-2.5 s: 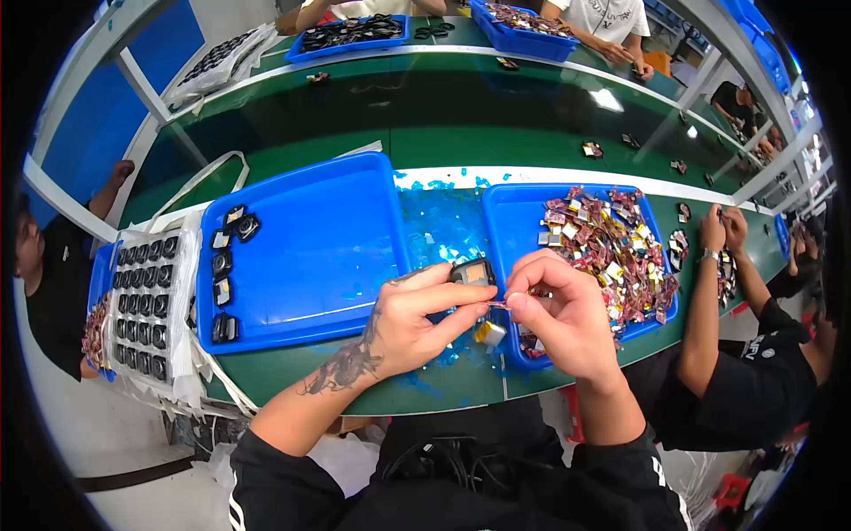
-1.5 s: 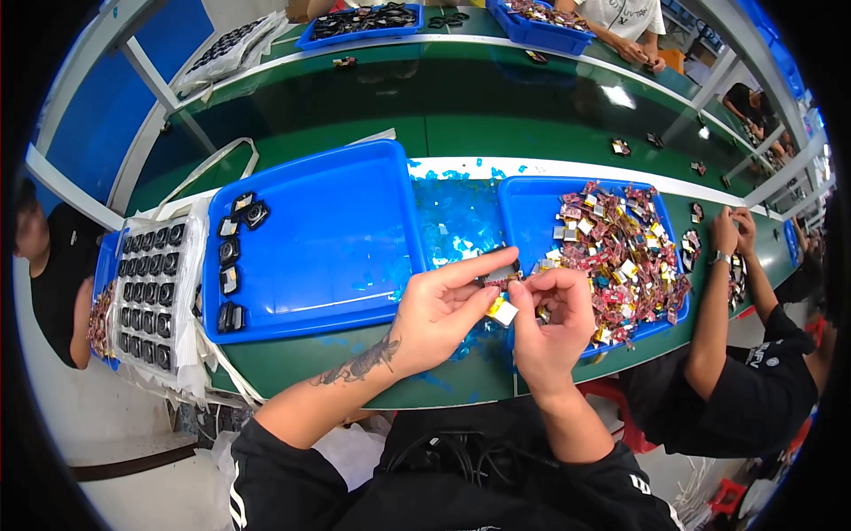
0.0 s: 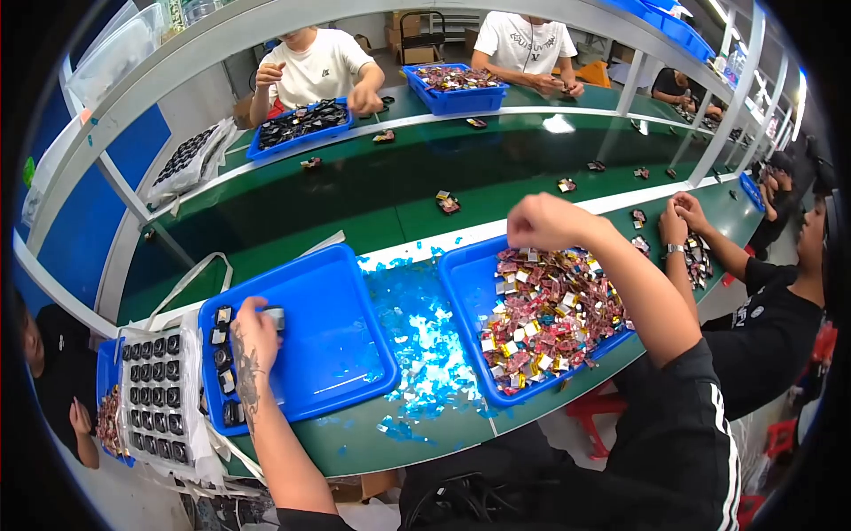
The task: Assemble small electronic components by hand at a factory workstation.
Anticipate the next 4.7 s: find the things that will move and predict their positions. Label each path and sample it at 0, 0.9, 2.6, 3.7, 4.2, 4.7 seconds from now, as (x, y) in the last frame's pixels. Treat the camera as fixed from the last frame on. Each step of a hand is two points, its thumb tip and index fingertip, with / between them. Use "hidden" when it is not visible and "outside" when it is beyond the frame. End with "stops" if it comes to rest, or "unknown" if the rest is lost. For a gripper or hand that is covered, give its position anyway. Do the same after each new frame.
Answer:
black plastic watch casing: (271, 319) (365, 322) (385, 348) (418, 328) (424, 327) (429, 329)
red circuit board with battery: hidden (485, 296) (424, 341) (429, 356) stops
left hand: (262, 314)/(262, 303) (380, 314)/(380, 301) (434, 341)/(436, 340) (437, 345)/(442, 309) (439, 349)/(445, 315) (436, 344)/(445, 316)
right hand: (515, 246)/(513, 237) (504, 286)/(494, 276) (461, 338)/(445, 316) (444, 337)/(447, 331) (446, 337)/(452, 334) (447, 341)/(466, 331)

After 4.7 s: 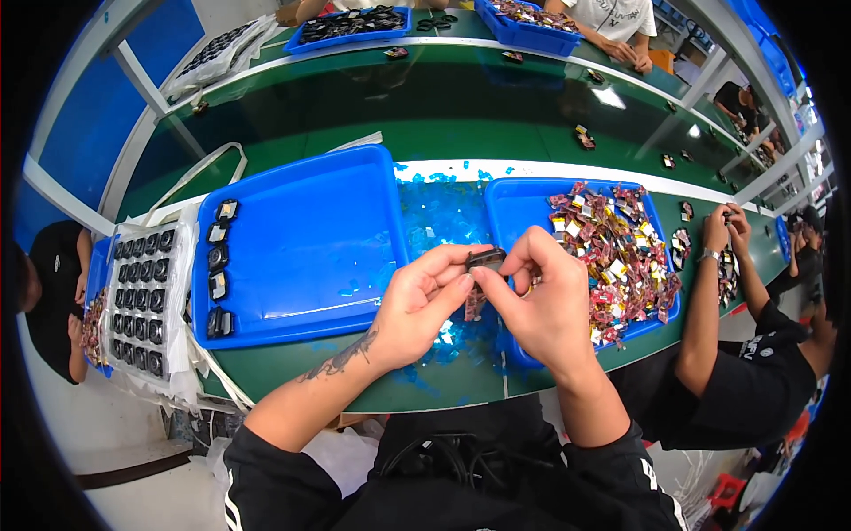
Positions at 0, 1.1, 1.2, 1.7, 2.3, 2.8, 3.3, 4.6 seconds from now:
black plastic watch casing: (485, 259) (486, 305) (492, 311) (477, 280) (455, 268) (486, 133) (527, 127) (527, 127)
red circuit board with battery: (475, 301) (492, 281) (498, 281) (487, 281) (466, 266) (482, 125) (524, 121) (524, 121)
black plastic watch casing: (218, 285) (218, 285) (218, 285) (218, 285) (218, 285) hidden hidden (440, 254)
left hand: (471, 279)/(487, 249) (488, 307)/(494, 292) (490, 305)/(497, 294) (485, 299)/(494, 255) (475, 291)/(469, 239) (240, 282)/(224, 263) (272, 257)/(278, 235) (485, 295)/(481, 281)
right hand: (484, 278)/(510, 272) (517, 302)/(520, 288) (513, 305)/(520, 283) (506, 293)/(529, 259) (485, 288)/(498, 238) (480, 148)/(494, 128) (571, 174)/(570, 174) (489, 268)/(493, 265)

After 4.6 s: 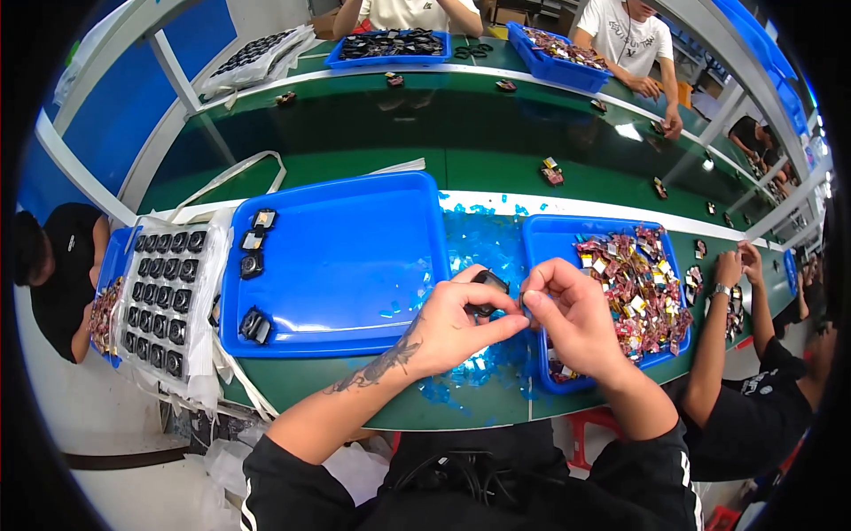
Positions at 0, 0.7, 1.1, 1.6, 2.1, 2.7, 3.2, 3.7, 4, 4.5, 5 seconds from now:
black plastic watch casing: (488, 287) (497, 301) (498, 285) (522, 291) (529, 297) (544, 313) (534, 296) (522, 306) (523, 309) (505, 335) (524, 299)
red circuit board with battery: (524, 309) (524, 337) (511, 337) (524, 333) (529, 338) (533, 348) (525, 333) (537, 335) (535, 340) (538, 326) (539, 311)
left hand: (519, 325)/(515, 311) (513, 325)/(519, 322) (485, 289)/(485, 242) (502, 317)/(511, 271) (503, 326)/(514, 279) (502, 333)/(521, 288) (496, 308)/(500, 263) (503, 331)/(522, 307) (505, 335)/(523, 313) (512, 346)/(516, 334) (509, 331)/(517, 295)
right hand: (525, 300)/(528, 298) (522, 318)/(510, 303) (517, 315)/(512, 299) (515, 309)/(518, 301) (517, 317)/(522, 311) (522, 323)/(558, 322) (505, 346)/(537, 324) (536, 335)/(531, 321) (534, 341)/(529, 327) (542, 346)/(547, 338) (527, 322)/(546, 308)

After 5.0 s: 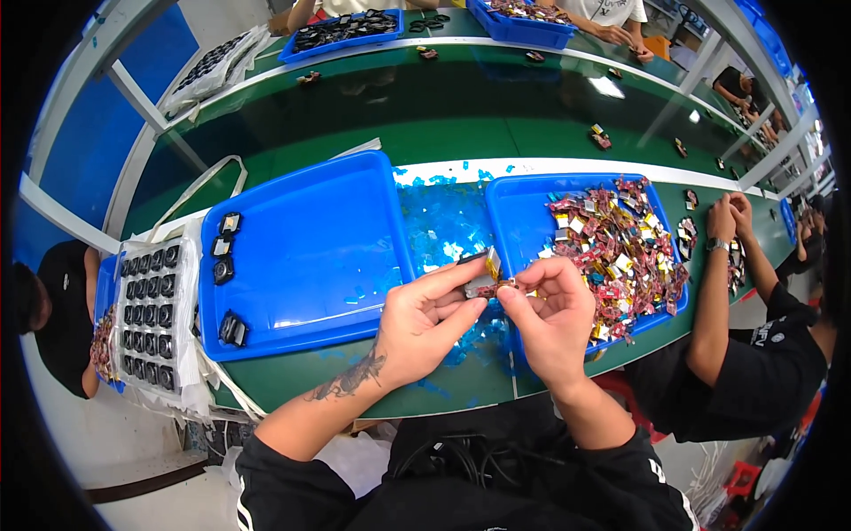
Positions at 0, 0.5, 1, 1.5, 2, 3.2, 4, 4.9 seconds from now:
black plastic watch casing: (476, 269) (478, 272) (418, 276) (464, 140) (518, 135) stops
red circuit board with battery: (492, 281) (493, 280) (431, 278) (461, 133) (516, 129) stops
black plastic watch casing: (229, 327) (229, 327) (229, 327) (222, 308) (216, 290) (439, 279) (440, 272) (459, 276)
red circuit board with battery: hidden hidden hidden hidden hidden (486, 278) (468, 282) (483, 294)
left hand: (479, 305)/(484, 264) (479, 305)/(486, 263) (466, 287)/(443, 227) (247, 331)/(228, 314) (226, 293)/(224, 271) (484, 303)/(479, 292) (468, 292)/(479, 282) (469, 300)/(480, 297)
right hand: (497, 293)/(517, 275) (492, 294)/(513, 270) (478, 286)/(486, 241) (463, 154)/(473, 125) (559, 196)/(554, 172) (494, 285)/(487, 265) (498, 292)/(500, 273) (501, 274)/(503, 264)

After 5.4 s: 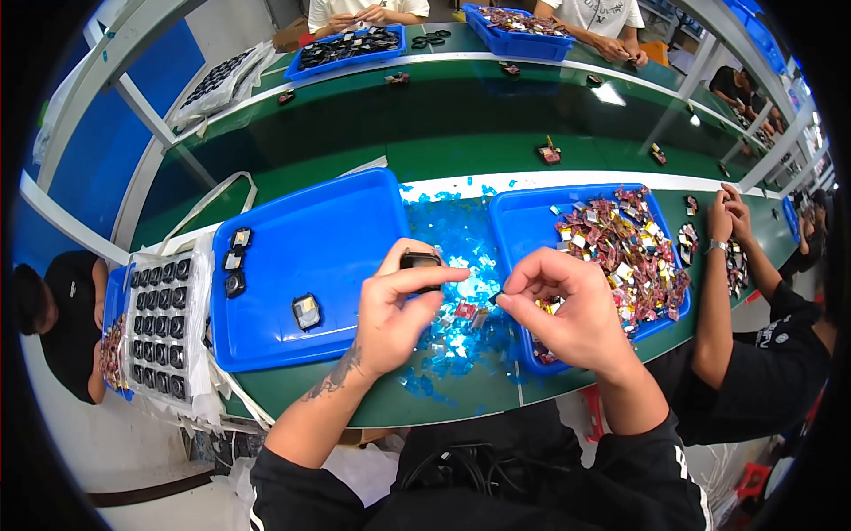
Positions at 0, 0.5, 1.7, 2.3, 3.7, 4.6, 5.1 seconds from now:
black plastic watch casing: (420, 269) (423, 278) (467, 276) (463, 278) (472, 288) (480, 289) (486, 290)
red circuit board with battery: (472, 313) (461, 299) hidden (471, 321) (495, 317) (494, 311) (488, 313)
left hand: (441, 303)/(465, 280) (466, 295)/(469, 291) (471, 305)/(476, 245) (471, 306)/(478, 251) (474, 314)/(494, 294) (483, 325)/(501, 286) (484, 323)/(501, 278)
right hand: (506, 301)/(513, 294) (513, 294)/(504, 278) (484, 291)/(488, 282) (477, 293)/(483, 286) (509, 317)/(511, 305) (504, 315)/(520, 294) (498, 311)/(522, 286)

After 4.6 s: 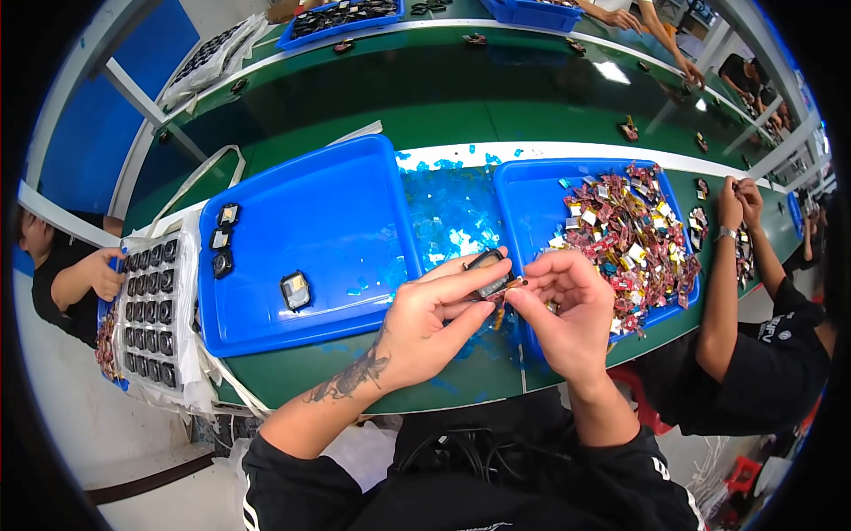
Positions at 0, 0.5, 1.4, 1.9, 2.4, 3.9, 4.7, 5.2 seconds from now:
black plastic watch casing: (487, 269) (492, 270) (421, 206) (508, 101) stops
red circuit board with battery: (503, 295) (494, 297) (427, 222) (500, 104) stops
black plastic watch casing: (295, 291) (295, 291) (295, 291) (320, 279) (421, 221) (453, 258) (443, 246) (458, 236)
red circuit board with battery: hidden hidden hidden hidden hidden (494, 276) (485, 250) hidden
left hand: (486, 306)/(506, 263) (487, 303)/(507, 254) (425, 256)/(411, 201) (328, 274)/(317, 269) (424, 209)/(426, 185) (489, 282)/(487, 268) (480, 266)/(482, 262) (459, 259)/(472, 203)
right hand: (509, 295)/(527, 272) (503, 290)/(530, 263) (482, 192)/(479, 151) (511, 106)/(522, 104) (568, 191)/(569, 178) (501, 275)/(508, 267) (512, 276)/(501, 249) (519, 261)/(515, 245)

